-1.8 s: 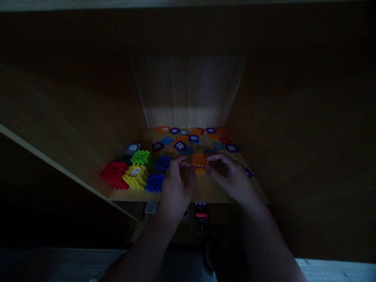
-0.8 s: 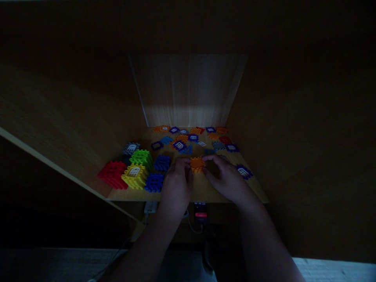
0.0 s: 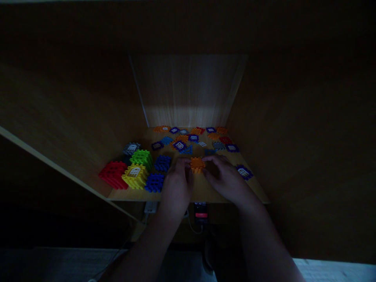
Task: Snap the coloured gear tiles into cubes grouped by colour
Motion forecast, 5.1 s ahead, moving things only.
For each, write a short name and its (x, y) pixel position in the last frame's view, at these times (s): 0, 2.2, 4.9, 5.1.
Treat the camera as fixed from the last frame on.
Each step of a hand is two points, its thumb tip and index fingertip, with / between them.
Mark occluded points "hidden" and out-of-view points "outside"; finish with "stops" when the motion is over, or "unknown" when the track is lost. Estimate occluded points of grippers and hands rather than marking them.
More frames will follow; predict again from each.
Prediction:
orange gear tile with white window: hidden (176, 141) (217, 159) (216, 160)
right hand: (205, 170)/(202, 162) (180, 148)/(173, 141) (216, 166)/(220, 156) (218, 164)/(221, 156)

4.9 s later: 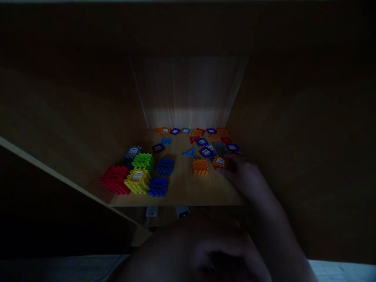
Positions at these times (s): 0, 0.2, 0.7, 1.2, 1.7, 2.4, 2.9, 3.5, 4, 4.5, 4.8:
orange gear tile with white window: (220, 161) (220, 162) (211, 164) (201, 168) (201, 162) (202, 164) (201, 164) (202, 164) (202, 164) hidden hidden
orange gear tile with white window: hidden hidden hidden hidden hidden hidden hidden (219, 162) (222, 161) (204, 169) (201, 168)
left hand: outside (216, 203)/(227, 212) (206, 179)/(209, 164) (196, 173)/(199, 169) (193, 172)/(197, 163) (193, 173)/(197, 165) (192, 172)/(197, 164) (192, 173)/(196, 165) (194, 173)/(197, 166) (200, 174)/(202, 172) (194, 171)/(197, 169)
right hand: (219, 168)/(223, 158) (222, 166)/(224, 157) (214, 174)/(217, 165) (209, 174)/(209, 167) (208, 170)/(208, 163) (210, 170)/(209, 162) (209, 171)/(208, 162) (219, 166)/(219, 161) (227, 157)/(226, 158) (210, 171)/(208, 168) (210, 169)/(205, 167)

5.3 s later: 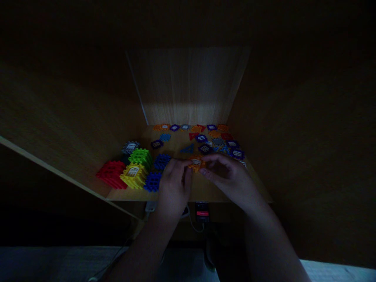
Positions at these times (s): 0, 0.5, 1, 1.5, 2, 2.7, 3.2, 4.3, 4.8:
plain orange gear tile: hidden hidden hidden hidden (219, 159) (219, 158) (221, 154) (202, 165) (201, 158)
left hand: (187, 168)/(193, 166) (188, 168)/(192, 161) (190, 170)/(192, 160) (189, 168)/(192, 161) (190, 168)/(193, 161) (190, 169)/(193, 161) (190, 169)/(192, 162) (191, 170)/(201, 165) (189, 167)/(194, 159)
right hand: (201, 170)/(201, 162) (204, 165)/(204, 156) (205, 165)/(205, 156) (205, 166)/(204, 156) (220, 162)/(221, 159) (222, 163)/(223, 165) (224, 159)/(225, 162) (208, 166)/(206, 161) (208, 165)/(208, 159)

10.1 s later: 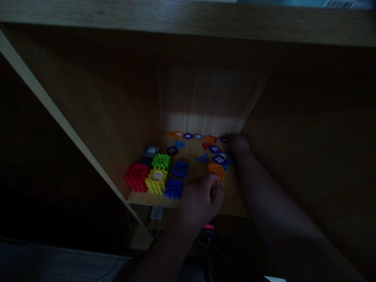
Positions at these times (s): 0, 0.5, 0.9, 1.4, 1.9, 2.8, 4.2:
plain orange gear tile: hidden (230, 136) (233, 133) (223, 128) (210, 138) (213, 139) (247, 145)
bunch of orange gear tiles: (210, 139) (210, 139) (210, 139) (210, 139) (208, 140) (212, 140) (242, 146)
right hand: (228, 141)/(229, 140) (226, 140)/(229, 137) (230, 136)/(231, 132) (226, 133)/(225, 127) (210, 141)/(206, 137) (210, 141)/(212, 138) (246, 147)/(250, 146)

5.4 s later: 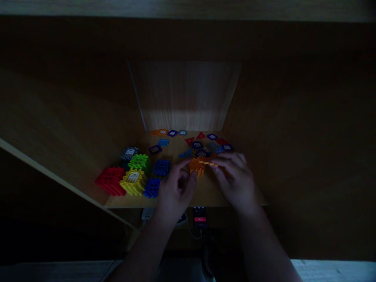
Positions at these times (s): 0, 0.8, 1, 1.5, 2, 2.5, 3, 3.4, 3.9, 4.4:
plain orange gear tile: (207, 163) (197, 163) (200, 159) (198, 162) stops
bunch of orange gear tiles: (216, 165) (226, 166) (229, 166) (235, 166) (235, 166) (235, 166) (227, 166) (222, 167) stops
left hand: (193, 175)/(190, 162) (192, 176)/(196, 171) (189, 175)/(190, 162) (188, 173)/(191, 165) (188, 172)/(191, 166) (188, 172)/(191, 166) (187, 173)/(190, 166) (186, 175)/(188, 169) stops
right hand: (214, 165)/(208, 163) (205, 174)/(203, 169) (208, 169)/(209, 165) (202, 167)/(202, 161) (202, 168)/(202, 162) (203, 168)/(201, 162) (221, 158)/(217, 156) (234, 168)/(229, 167) (229, 163)/(232, 158) (226, 158)/(226, 160)

